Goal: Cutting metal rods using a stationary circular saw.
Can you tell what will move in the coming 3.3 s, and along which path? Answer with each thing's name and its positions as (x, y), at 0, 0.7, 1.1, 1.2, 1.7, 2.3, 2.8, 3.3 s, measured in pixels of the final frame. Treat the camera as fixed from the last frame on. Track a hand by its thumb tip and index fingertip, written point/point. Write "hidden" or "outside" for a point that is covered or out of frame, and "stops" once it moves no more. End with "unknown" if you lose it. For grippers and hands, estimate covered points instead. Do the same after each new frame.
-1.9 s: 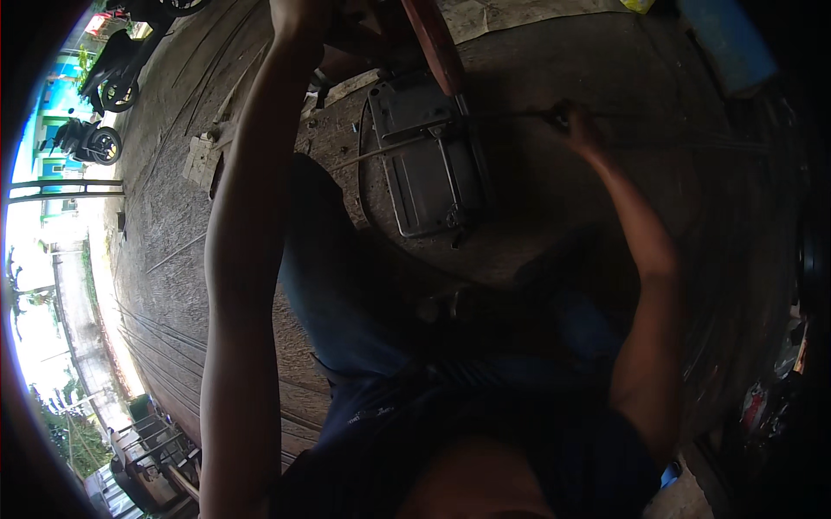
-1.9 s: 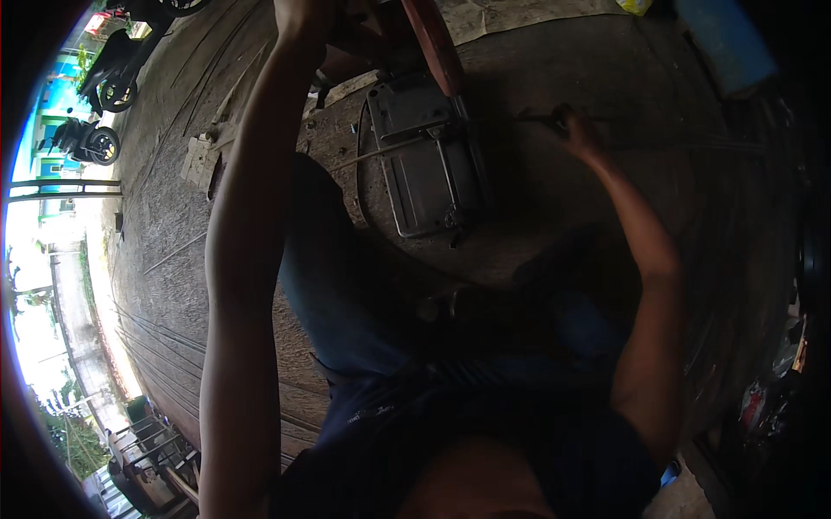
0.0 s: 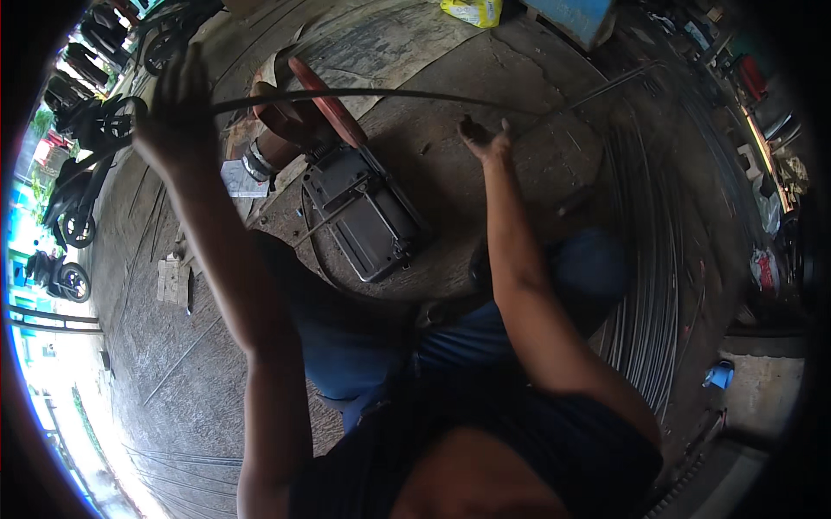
thin steel rod, cut length: (325, 92) (292, 121) (293, 127) (292, 131) (332, 114) (359, 78) (354, 66) (386, 51)
left hand: (132, 101)/(167, 57) (167, 152)/(172, 123) (154, 171)/(180, 135) (153, 177)/(179, 141) (150, 199)/(150, 175) (106, 234)/(113, 207) (119, 182)/(115, 162) (153, 111)/(169, 83)
right hand: (505, 117)/(478, 114) (553, 91)/(540, 86) (555, 91)/(545, 90) (552, 89)/(544, 87) (507, 74)/(503, 66) (464, 43)/(447, 47) (511, 57)/(534, 41) (621, 89)/(607, 82)

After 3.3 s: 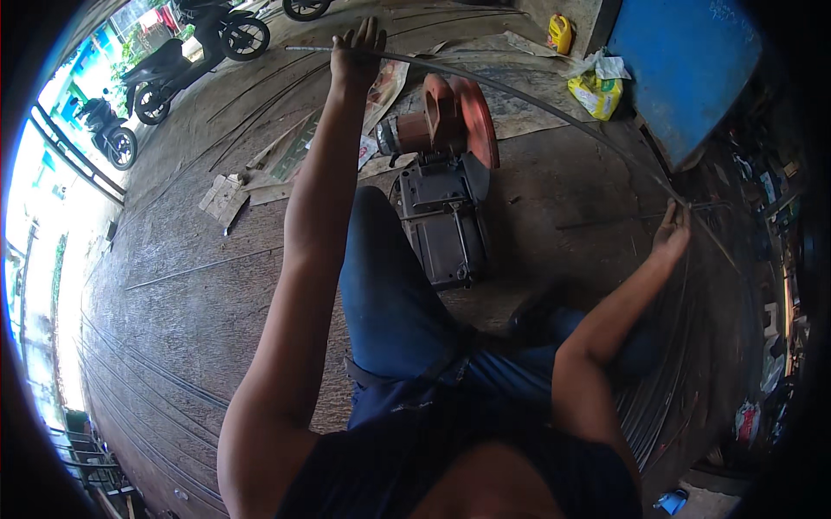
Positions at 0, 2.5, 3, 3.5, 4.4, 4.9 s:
thin steel rod, cut length: (545, 108) (644, 338) (639, 398) hidden hidden hidden
left hand: (326, 39)/(348, 26) (693, 195)/(683, 203) (753, 185)/(738, 187) unknown
right hand: (687, 208)/(679, 198) (585, 468)/(585, 467) (647, 476)/(651, 467) (716, 351)/(717, 341) (486, 277)/(471, 288) (481, 278)/(483, 282)

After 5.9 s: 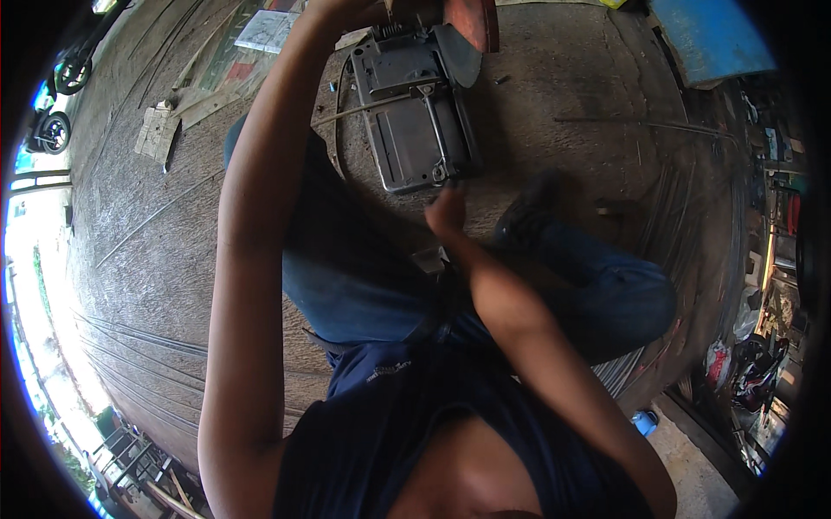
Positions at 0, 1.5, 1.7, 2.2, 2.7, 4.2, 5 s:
long thin steel rod: (327, 121) (327, 121) (308, 123) (298, 132) (312, 129) (330, 125) (353, 110)
left hand: outside (248, 106)/(253, 104) (288, 105)/(289, 100) (326, 118)/(323, 106) (312, 132)/(305, 111) (268, 84)/(261, 95) (304, 140)/(306, 140)
right hand: (434, 194)/(442, 190) (488, 183)/(483, 189) (497, 195)/(493, 200) (478, 199)/(471, 201) (479, 205)/(473, 207) (515, 97)/(509, 99) (541, 82)/(539, 80)

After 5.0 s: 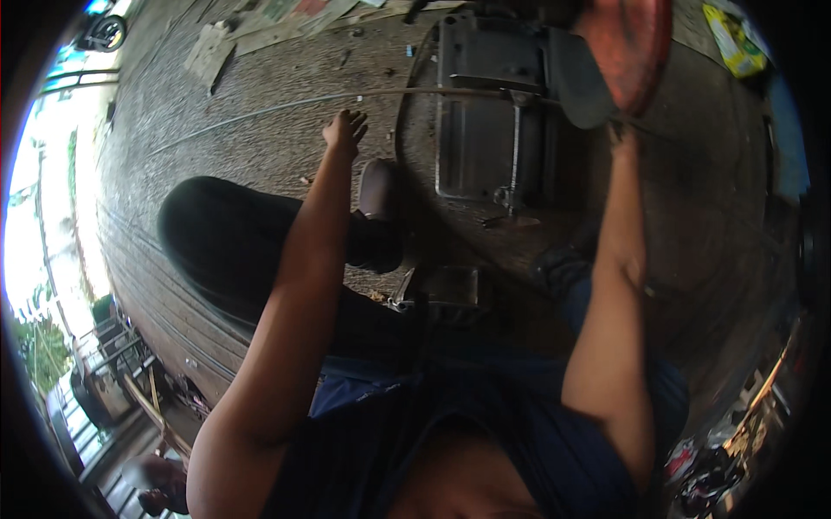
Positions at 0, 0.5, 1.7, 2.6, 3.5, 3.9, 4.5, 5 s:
long thin steel rod: (409, 91) (399, 93) (409, 96) (438, 94) (460, 95) (465, 91) (443, 90) (480, 102)
left hand: (346, 111)/(349, 110) (341, 123)/(344, 122) (325, 105)/(333, 109) (371, 90)/(376, 91) (375, 91)/(381, 90) (382, 91)/(391, 89) (379, 97)/(377, 89) outside
right hand: (623, 118)/(621, 114) (590, 110)/(582, 105) (627, 128)/(628, 125) (595, 112)/(593, 114) (565, 100)/(559, 98) (547, 96)/(545, 98) (536, 91)/(538, 95) (553, 111)/(552, 112)

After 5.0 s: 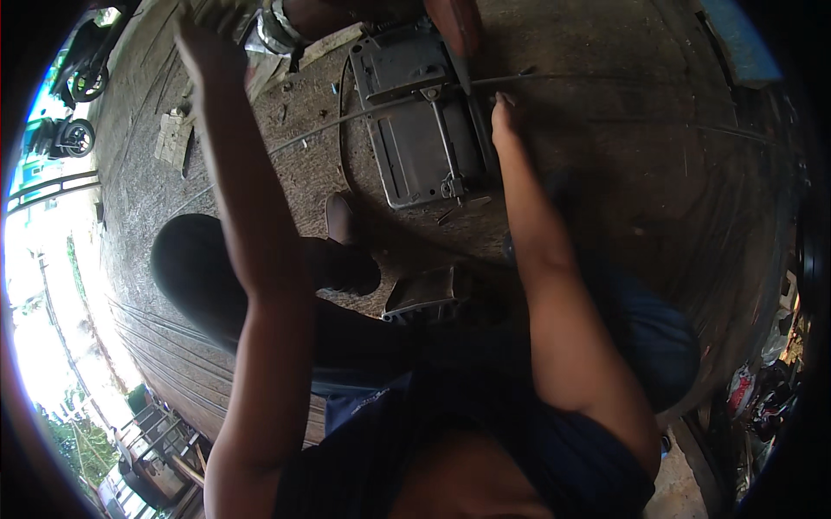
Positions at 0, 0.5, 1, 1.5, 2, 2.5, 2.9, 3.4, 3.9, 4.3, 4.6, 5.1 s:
long thin steel rod: (409, 100) (409, 100) (409, 100) (409, 100) (409, 100) (534, 88) (481, 87) (486, 88) (511, 82) stops
chop saw head with red blade guard: (453, 18) (419, 3) (401, 31) (392, 43) (399, 45) (385, 57) (373, 63) (377, 63) (399, 59) (419, 42) (433, 46) (453, 59)
metal vise screw with crank handle: (458, 202) (479, 199) (472, 205) (465, 210) (467, 211) (468, 208) (468, 208) (468, 208) (468, 208) (468, 208) (464, 212) (473, 211)
left hand: (204, 6)/(231, 0) outside (375, 60)/(382, 59) (377, 94)/(384, 86) (393, 110)/(395, 97) (370, 124)/(374, 106) (337, 121)/(372, 139) (329, 117)/(366, 140) (382, 110)/(400, 109) (395, 100)/(409, 98) (406, 99)/(412, 92) (406, 101)/(405, 92)
right hand: (498, 93)/(500, 94) (487, 180)/(496, 168) (460, 213)/(468, 201) (451, 206)/(467, 199) (445, 209)/(456, 203) (497, 86)/(486, 87) (474, 75)/(472, 86) (475, 75)/(472, 86) (496, 114)/(500, 117) (450, 225)/(456, 220) (462, 194)/(460, 193) (462, 203)/(481, 200)

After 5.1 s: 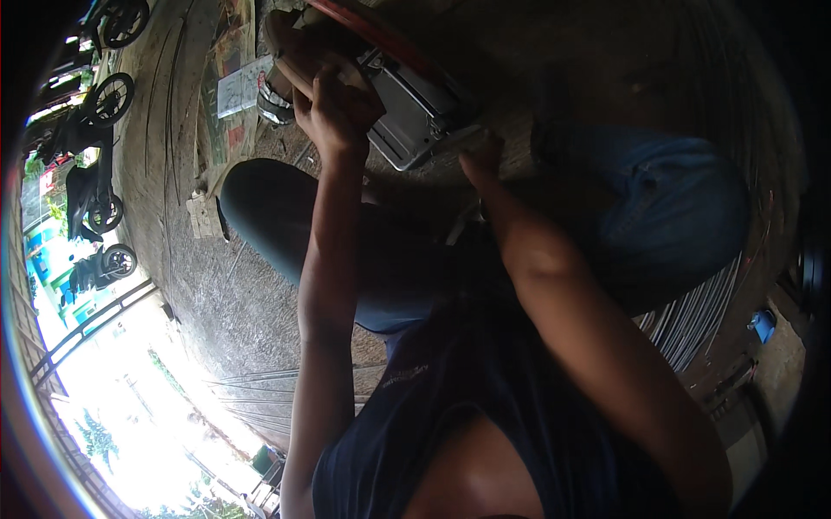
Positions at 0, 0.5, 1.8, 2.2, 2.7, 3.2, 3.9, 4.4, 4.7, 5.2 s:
chop saw head with red blade guard: (377, 34) (359, 43) (366, 37) (357, 34) (333, 31) (290, 25) (326, 0) (321, 7) (325, 11) (302, 23)
metal vise screw with crank handle: (457, 140) (435, 146) (442, 139) (441, 134) (422, 152) stops
left hand: (318, 78)/(318, 74) (323, 78)/(320, 73) (324, 76)/(327, 76) (325, 75)/(332, 77) (292, 54)/(301, 57) (149, 47)/(162, 43) outside outside/(214, 2) (193, 6)/outside (242, 20)/(276, 6)
right hand: (454, 143)/(471, 132) (443, 145)/(454, 129) (435, 146)/(448, 132) (439, 143)/(452, 132) (443, 41)/(452, 33) (209, 15)/outside outside outside outside (268, 20)/(285, 3)

